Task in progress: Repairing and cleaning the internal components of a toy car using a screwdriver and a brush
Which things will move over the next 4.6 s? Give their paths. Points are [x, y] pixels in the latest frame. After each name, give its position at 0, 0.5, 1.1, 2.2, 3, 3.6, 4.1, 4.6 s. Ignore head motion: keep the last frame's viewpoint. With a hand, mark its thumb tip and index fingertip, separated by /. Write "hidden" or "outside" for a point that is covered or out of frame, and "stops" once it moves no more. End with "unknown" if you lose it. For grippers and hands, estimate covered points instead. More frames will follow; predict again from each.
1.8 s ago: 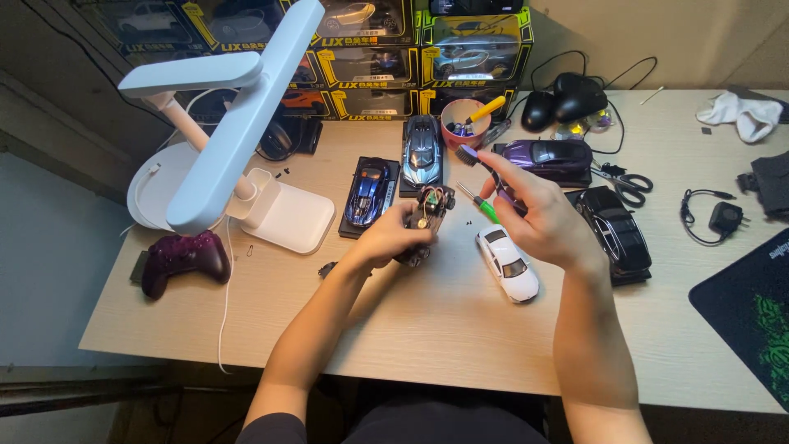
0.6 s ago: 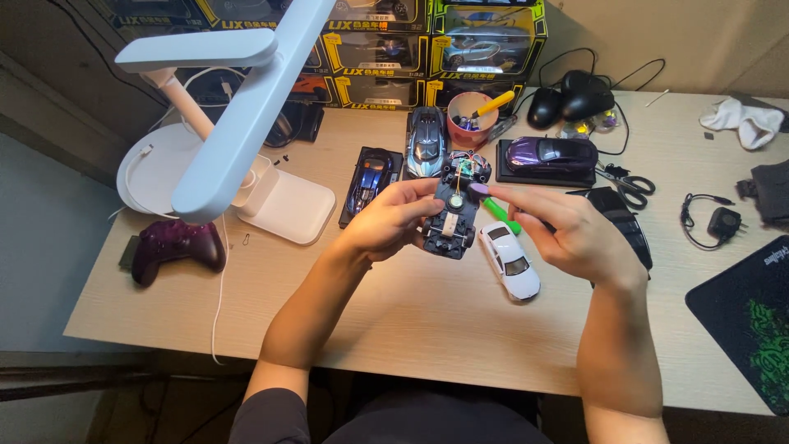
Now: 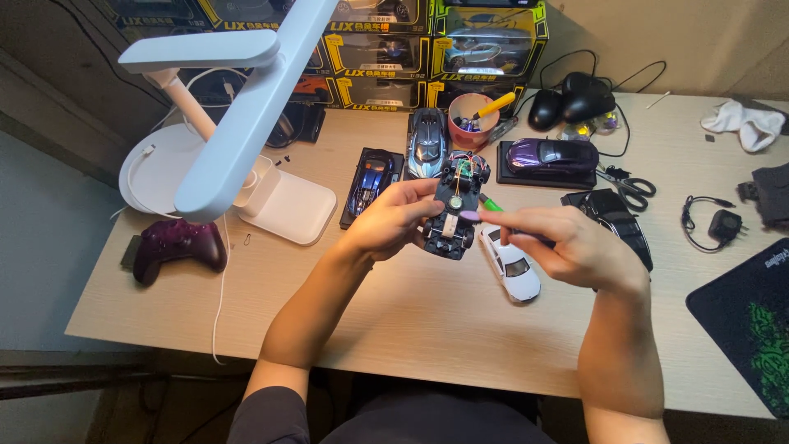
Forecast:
black toy car chassis with circuit board and wires: [455, 206] [455, 206] [456, 209] [458, 208] [463, 220] [447, 254] [454, 266] [460, 283]
purple and black toothbrush: [508, 229] [507, 221] [506, 228] [505, 219] [510, 217] [490, 241] [515, 243] [508, 268]
left hand: [443, 208]/[460, 195] [443, 208]/[460, 195] [443, 211]/[458, 197] [443, 211]/[460, 195] [454, 247]/[466, 204] [446, 288]/[448, 233] [457, 301]/[457, 254] [461, 319]/[463, 267]
right hand: [510, 236]/[482, 221] [509, 228]/[481, 207] [508, 235]/[478, 217] [505, 224]/[478, 199] [526, 235]/[505, 177] [503, 253]/[467, 229] [527, 256]/[509, 230] [510, 276]/[492, 255]

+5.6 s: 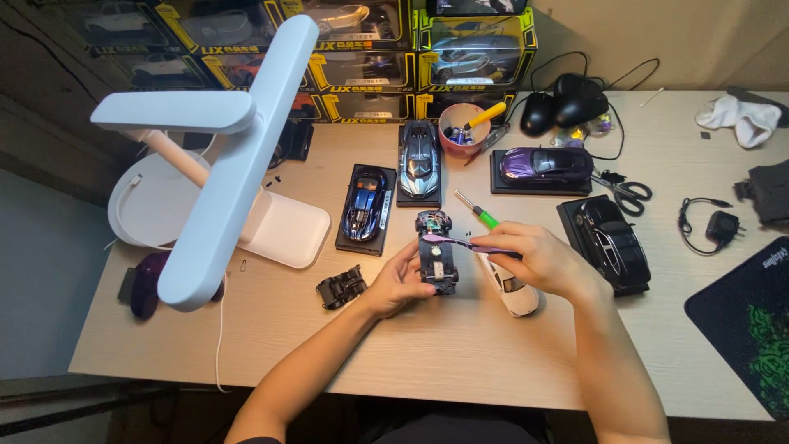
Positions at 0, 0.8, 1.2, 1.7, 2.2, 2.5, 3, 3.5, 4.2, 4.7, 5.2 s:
purple and black toothbrush: [475, 247] [471, 253] [479, 255] [482, 257] [493, 242] [490, 257] [496, 234] [481, 234] [486, 238] [481, 242] [477, 237]
left hand: [437, 294]/[433, 233] [441, 293]/[443, 236] [437, 285]/[437, 225] [437, 285]/[437, 226] [434, 283]/[437, 227] [433, 280]/[440, 228] [433, 257]/[434, 239] [423, 248]/[421, 239] [435, 257]/[436, 241] [440, 264]/[442, 242] [425, 249]/[424, 233]
right hand: [488, 256]/[471, 244] [484, 258]/[480, 260] [495, 261]/[487, 262] [498, 261]/[491, 263] [508, 252]/[503, 250] [507, 263]/[502, 261] [508, 247]/[502, 239] [491, 249]/[485, 239] [497, 248]/[489, 244] [491, 251]/[482, 248] [488, 252]/[479, 243]

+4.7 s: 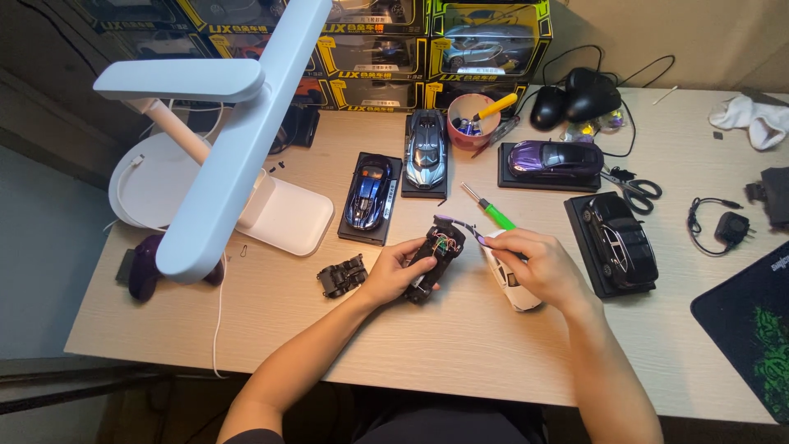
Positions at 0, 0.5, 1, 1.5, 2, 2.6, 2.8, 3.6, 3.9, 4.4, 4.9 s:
black toy car chassis with circuit board and wires: [434, 261] [423, 248] [421, 250] [409, 243] [409, 242] [408, 229] [407, 229] [403, 225] [398, 221] stops
purple and black toothbrush: [482, 241] [479, 235] [470, 237] [464, 247] [466, 248] [465, 268] [463, 263] [455, 265] [470, 259] [442, 269] [470, 253]
left hand: [441, 263]/[442, 241] [426, 247]/[425, 231] [423, 249]/[420, 237] [403, 230]/[411, 226] [405, 232]/[410, 221] [407, 238]/[404, 209] [406, 237]/[402, 208] [400, 233]/[390, 208] [397, 230]/[389, 202] [395, 227]/[385, 202] [393, 226]/[382, 200]
right hand: [492, 250]/[483, 247] [489, 251]/[480, 242] [480, 252]/[470, 243] [480, 256]/[471, 253] [481, 257]/[474, 256] [483, 273]/[475, 273] [480, 268]/[472, 269] [471, 275]/[463, 273] [491, 267]/[482, 267] [461, 278]/[451, 277] [488, 263]/[478, 263]

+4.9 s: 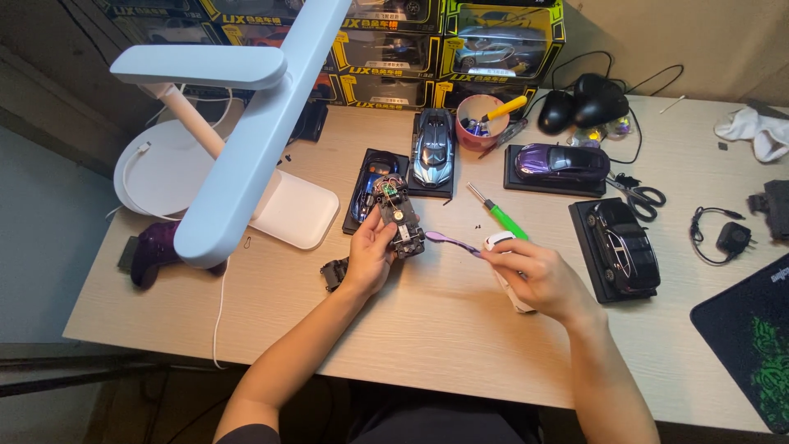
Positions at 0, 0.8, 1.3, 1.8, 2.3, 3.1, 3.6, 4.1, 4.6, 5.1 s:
black toy car chassis with circuit board and wires: [399, 217] [422, 236] [436, 250] [437, 253] [432, 264] [441, 260] stops
purple and black toothbrush: [476, 253] [478, 255] [473, 252] [464, 270] [551, 209] [537, 219] [549, 220] stops
black plastic toy car interior seat insert: [335, 273] [335, 273] [335, 273] [335, 273] [335, 273] [335, 273] [358, 272] [382, 265] [445, 258] [444, 261]
left hand: [398, 223]/[388, 197] [411, 240]/[410, 212] [431, 264]/[431, 224] [436, 280]/[438, 229] [433, 288]/[434, 246] [439, 278]/[428, 257] [370, 281]/[355, 250] [389, 278]/[364, 245] [451, 272]/[425, 253] [447, 281]/[420, 257]
right hand: [493, 263]/[483, 263] [495, 262]/[488, 262] [488, 262]/[479, 260] [479, 277]/[472, 275] [557, 221]/[555, 210] [532, 226]/[534, 218] [530, 230]/[533, 226] [526, 235]/[528, 233] [525, 236]/[526, 235] [521, 240]/[523, 237]

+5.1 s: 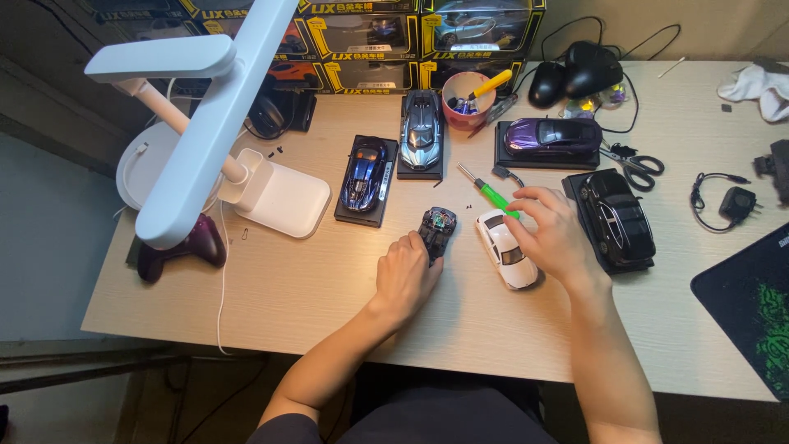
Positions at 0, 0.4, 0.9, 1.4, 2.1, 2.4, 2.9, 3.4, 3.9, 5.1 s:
black plastic toy car interior seat insert: [430, 241] [432, 243] [434, 242] [435, 243] [429, 254] [428, 248] [439, 254] [444, 254] [436, 259] [433, 242]
left hand: [439, 262]/[412, 239] [441, 269]/[415, 246] [446, 262]/[420, 239] [447, 263]/[421, 238] [423, 232]/[415, 234] [414, 234]/[419, 239] [422, 234]/[426, 235] [422, 236]/[426, 237] [427, 241]/[425, 240] [425, 240]/[427, 225]
right hand: [508, 216]/[509, 213] [507, 217]/[508, 214] [505, 219]/[507, 216] [504, 221]/[505, 217] [456, 256]/[454, 245] [451, 252]/[454, 229] [450, 232]/[442, 242] [456, 231]/[449, 242] [443, 241]/[447, 252] [441, 244]/[437, 231]

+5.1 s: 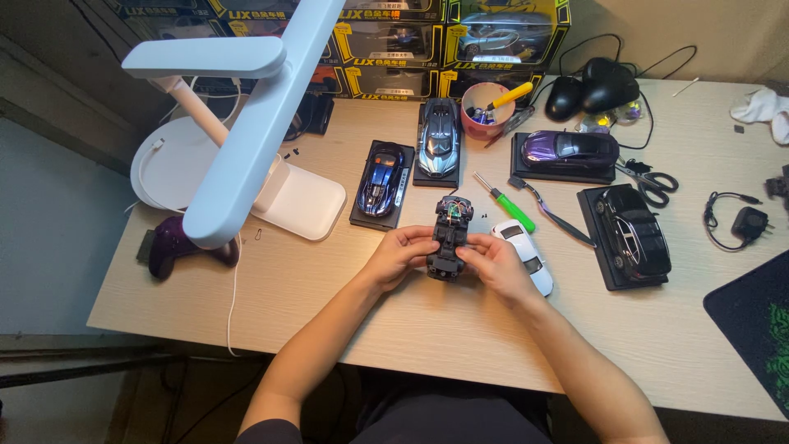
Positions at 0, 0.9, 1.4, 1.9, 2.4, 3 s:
black toy car chassis with circuit board and wires: [449, 238] [430, 229] [423, 224] [427, 235] [427, 230] [435, 237]
black plastic toy car interior seat insert: [448, 249] [424, 239] [416, 235] [419, 240] [416, 231] [425, 242]
left hand: [442, 246]/[443, 232] [446, 246]/[440, 229] [431, 227]/[433, 226] [428, 254]/[415, 224] [423, 245]/[418, 216] [439, 254]/[421, 227]
right hand: [457, 251]/[453, 238] [447, 261]/[436, 244] [448, 262]/[439, 247] [521, 213]/[515, 210] [506, 218]/[504, 214] [557, 202]/[552, 197]

